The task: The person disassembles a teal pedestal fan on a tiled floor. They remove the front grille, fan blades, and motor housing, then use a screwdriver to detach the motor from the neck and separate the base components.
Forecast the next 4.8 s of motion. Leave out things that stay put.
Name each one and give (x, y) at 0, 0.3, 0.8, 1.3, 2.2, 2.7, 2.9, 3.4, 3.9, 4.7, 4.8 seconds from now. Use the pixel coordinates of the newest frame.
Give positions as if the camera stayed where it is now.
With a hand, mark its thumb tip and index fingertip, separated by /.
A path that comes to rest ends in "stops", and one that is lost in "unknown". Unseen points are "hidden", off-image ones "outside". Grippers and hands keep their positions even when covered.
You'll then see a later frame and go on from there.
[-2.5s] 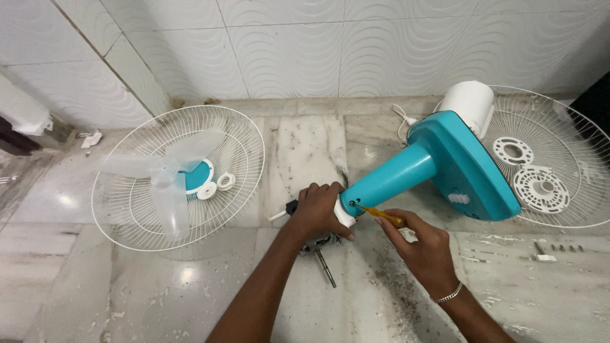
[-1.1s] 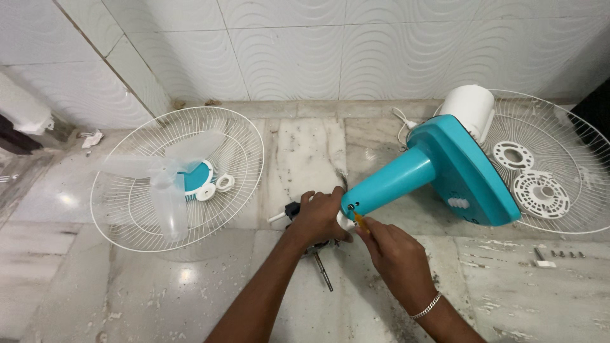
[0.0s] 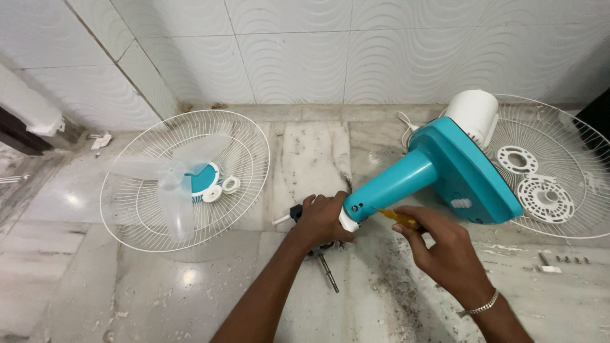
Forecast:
yellow-handled screwdriver: (397, 217) (406, 214) (402, 219) (395, 220) (374, 224) (372, 219) (379, 222) (398, 219) (397, 222) (378, 222) (374, 224)
right hand: (397, 230)/(400, 211) (405, 226)/(409, 207) (399, 225)/(405, 209) (393, 228)/(396, 216) (371, 233)/(380, 222) (401, 238)/(376, 219) (410, 234)/(384, 219) (396, 226)/(399, 213) (393, 222)/(396, 218) (372, 232)/(385, 221) (368, 232)/(380, 222)

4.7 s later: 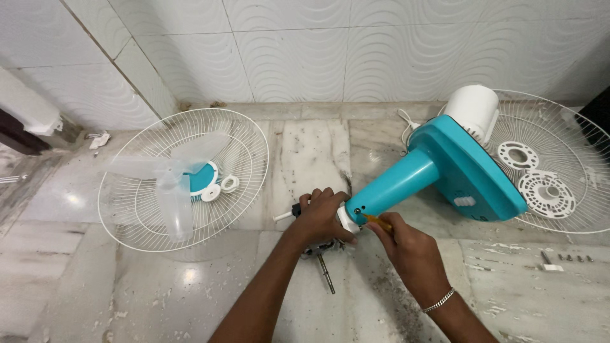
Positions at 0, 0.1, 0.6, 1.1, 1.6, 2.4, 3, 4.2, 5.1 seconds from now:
yellow-handled screwdriver: (376, 221) (373, 223) (366, 220) (366, 220) (376, 219) (391, 216) stops
right hand: (371, 231)/(384, 220) (367, 231)/(379, 221) (384, 231)/(368, 217) (387, 235)/(367, 219) (385, 236)/(368, 223) (391, 223)/(397, 210) (381, 224)/(389, 212) stops

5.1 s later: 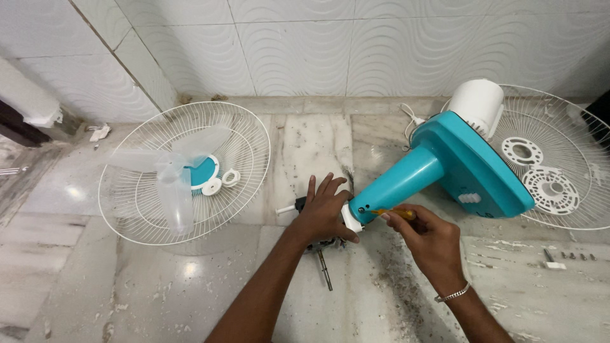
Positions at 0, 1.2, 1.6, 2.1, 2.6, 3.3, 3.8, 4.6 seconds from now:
yellow-handled screwdriver: (394, 213) (394, 212) (391, 217) (387, 219) (376, 217) (400, 215) (389, 219) (376, 219)
right hand: (389, 219)/(395, 208) (391, 224)/(396, 204) (385, 226)/(393, 210) (383, 230)/(390, 214) (403, 235)/(382, 219) (394, 220)/(400, 211) (384, 224)/(392, 215) (402, 235)/(377, 218)

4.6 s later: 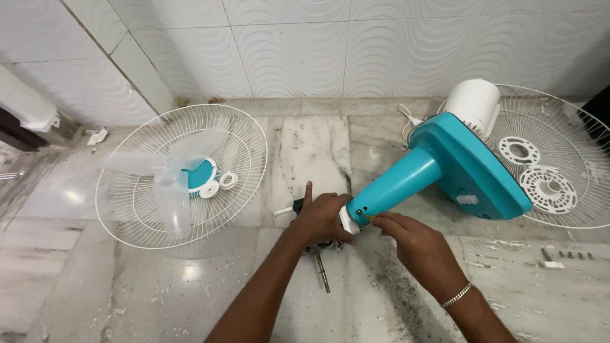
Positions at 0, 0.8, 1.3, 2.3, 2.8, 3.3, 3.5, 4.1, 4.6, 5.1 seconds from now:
yellow-handled screwdriver: (373, 219) (396, 215) (387, 219) (396, 209) (405, 207) (389, 214) (390, 214) (376, 223) (388, 212) (386, 216)
right hand: (400, 235)/(374, 218) (391, 224)/(396, 208) (384, 229)/(388, 212) (400, 224)/(399, 202) (403, 214)/(408, 201) (387, 223)/(394, 209) (388, 223)/(395, 210) (379, 234)/(379, 218) (392, 222)/(397, 202) (382, 224)/(392, 208)

